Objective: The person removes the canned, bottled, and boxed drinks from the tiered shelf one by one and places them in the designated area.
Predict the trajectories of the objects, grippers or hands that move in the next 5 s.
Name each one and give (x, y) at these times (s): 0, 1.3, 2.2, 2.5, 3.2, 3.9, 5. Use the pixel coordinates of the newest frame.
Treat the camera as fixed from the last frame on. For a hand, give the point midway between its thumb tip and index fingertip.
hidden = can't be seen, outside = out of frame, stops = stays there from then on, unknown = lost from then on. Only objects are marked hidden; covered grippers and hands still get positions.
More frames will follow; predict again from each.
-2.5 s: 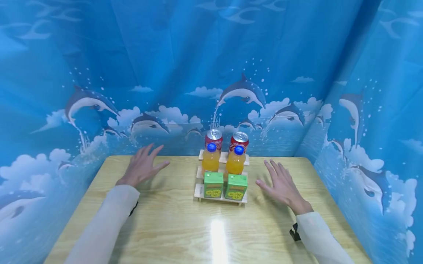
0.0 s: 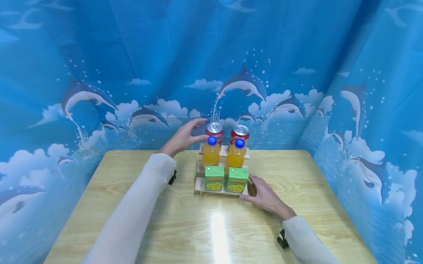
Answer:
red soda can: (214, 134) (214, 134) (208, 131) (202, 131) (182, 135) (166, 141) (149, 151)
left hand: (208, 128) (217, 129) (210, 126) (203, 125) (183, 126) (166, 132) (147, 143)

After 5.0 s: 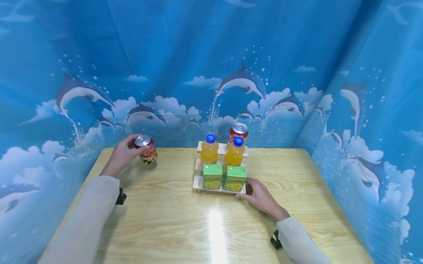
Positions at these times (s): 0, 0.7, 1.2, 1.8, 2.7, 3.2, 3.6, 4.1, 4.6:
red soda can: (146, 149) (139, 157) (138, 160) stops
left hand: (145, 140) (136, 147) (135, 150) (134, 152) (135, 144) (144, 134) (156, 128) (173, 123) (190, 119)

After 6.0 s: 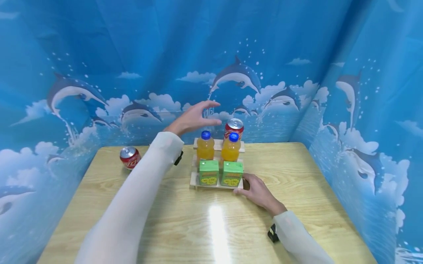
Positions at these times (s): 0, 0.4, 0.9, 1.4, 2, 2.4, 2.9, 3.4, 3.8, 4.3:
red soda can: (234, 129) (234, 129) (234, 129) (234, 129) (234, 129) (234, 129) (233, 128) (227, 126) (217, 126) (204, 123)
left hand: (221, 113) (228, 115) (235, 119) (239, 123) (241, 125) (240, 126) (240, 125) (233, 121) (223, 119) (208, 116)

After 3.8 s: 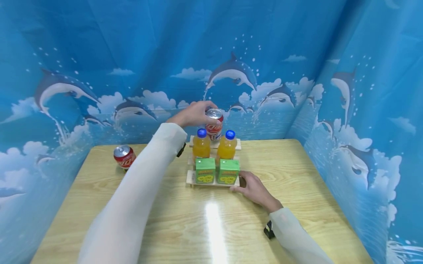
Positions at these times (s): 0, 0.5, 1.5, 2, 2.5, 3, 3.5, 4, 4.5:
red soda can: (213, 124) (199, 121) (171, 127) (163, 133) (158, 141) (157, 147) (157, 152) stops
left hand: (219, 117) (204, 114) (174, 117) (166, 122) (161, 131) (159, 138) (158, 142) (158, 144) (157, 145)

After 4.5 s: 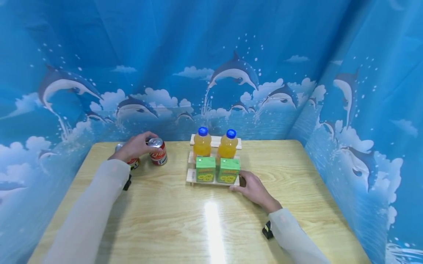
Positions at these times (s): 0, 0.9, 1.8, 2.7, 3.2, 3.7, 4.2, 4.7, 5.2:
orange drink bottle with blue cap: (202, 144) (202, 144) (202, 144) (202, 144) (203, 144) (203, 144) (202, 144) (199, 143) (191, 140)
left hand: (158, 143) (165, 138) (181, 136) (199, 140) (204, 141) (205, 141) (205, 141) (202, 139) (192, 136)

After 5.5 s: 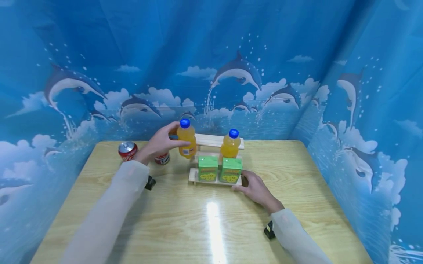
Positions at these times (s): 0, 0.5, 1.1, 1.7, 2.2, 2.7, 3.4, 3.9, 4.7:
orange drink bottle with blue cap: (187, 139) (172, 139) (158, 139) (144, 143) (134, 151) (126, 158) (115, 166) (111, 172) (111, 175)
left hand: (188, 135) (174, 133) (159, 132) (144, 137) (134, 144) (124, 150) (113, 158) (106, 163) (107, 168)

